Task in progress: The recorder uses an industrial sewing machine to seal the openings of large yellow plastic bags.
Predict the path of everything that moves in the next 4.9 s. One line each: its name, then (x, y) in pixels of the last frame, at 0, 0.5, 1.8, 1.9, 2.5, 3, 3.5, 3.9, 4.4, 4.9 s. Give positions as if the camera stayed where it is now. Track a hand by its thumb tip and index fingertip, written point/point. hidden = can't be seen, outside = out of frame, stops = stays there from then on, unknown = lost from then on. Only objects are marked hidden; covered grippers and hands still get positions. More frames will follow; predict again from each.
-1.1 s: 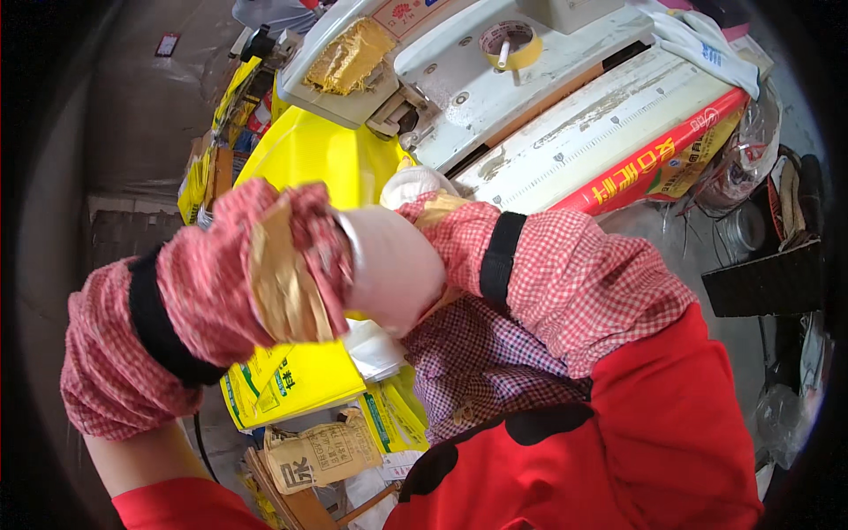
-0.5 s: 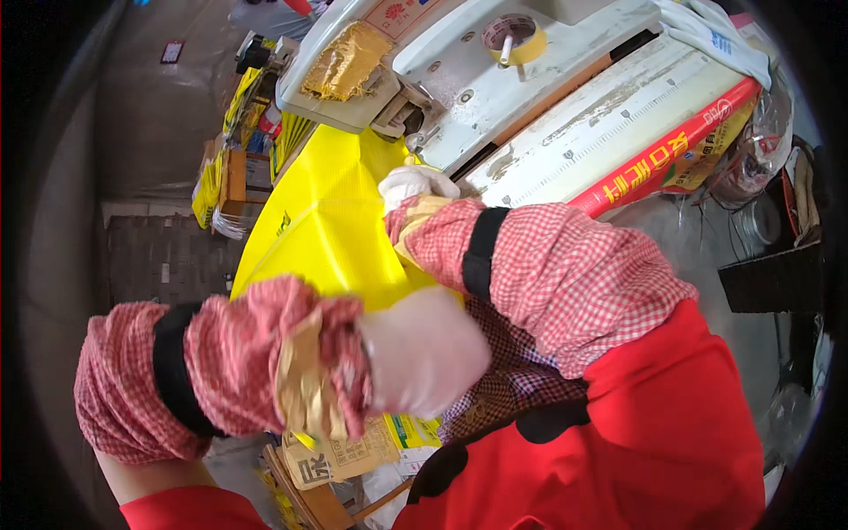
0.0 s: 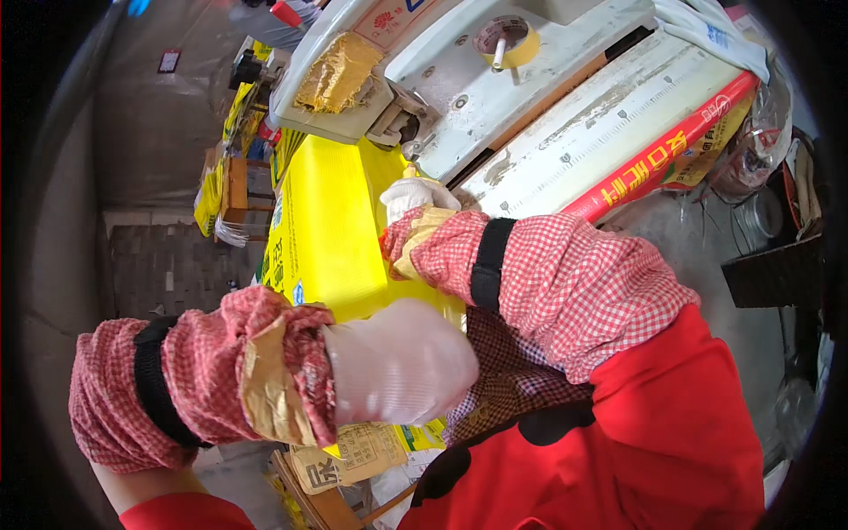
large yellow printed plastic bag: (334, 232) (325, 251) (245, 239) (232, 242) (234, 258) (314, 308) (328, 347) (316, 351) (314, 374) (328, 397)
left hand: (436, 392)/(423, 378) (360, 266)/(366, 231) (170, 357)/(160, 349) (168, 364)/(153, 361) (160, 327)/(151, 318) (305, 402)/(296, 389) (287, 383)/(274, 372) (362, 415)/(345, 423) (370, 426)/(380, 403) (379, 484)/(380, 467)
right hand: (403, 181)/(397, 202) (399, 223)/(400, 219) (329, 249)/(335, 245) (305, 276)/(313, 270) (349, 254)/(347, 221) (418, 344)/(410, 336) (377, 277)/(374, 262) (372, 285)/(369, 269) (389, 372)/(383, 351) (366, 421)/(356, 410)

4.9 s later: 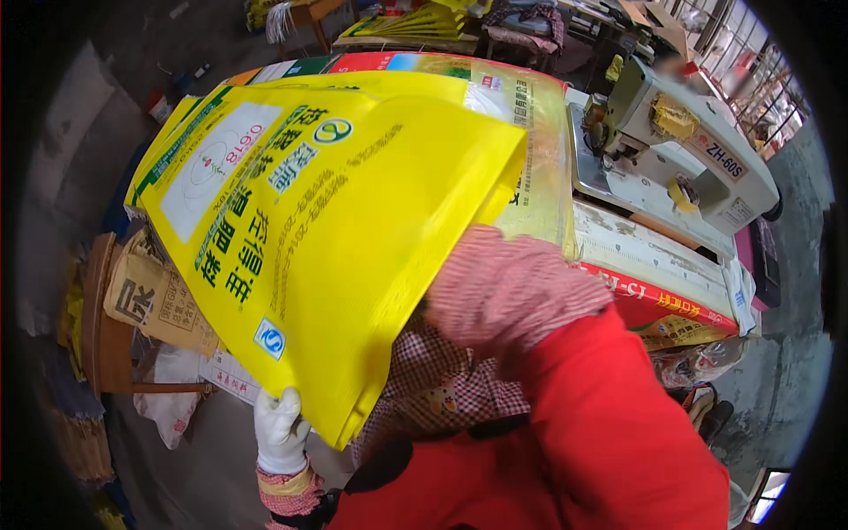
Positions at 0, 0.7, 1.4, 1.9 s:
large yellow printed plastic bag: (318, 225) (293, 237) (297, 238) (271, 281)
left hand: (291, 388)/(298, 362) (303, 414)/(313, 396) (301, 397)/(320, 373) (344, 413)/(342, 407)
right hand: (329, 291)/(316, 270) (362, 196)/(358, 183) (434, 198)/(413, 167) (445, 310)/(418, 288)

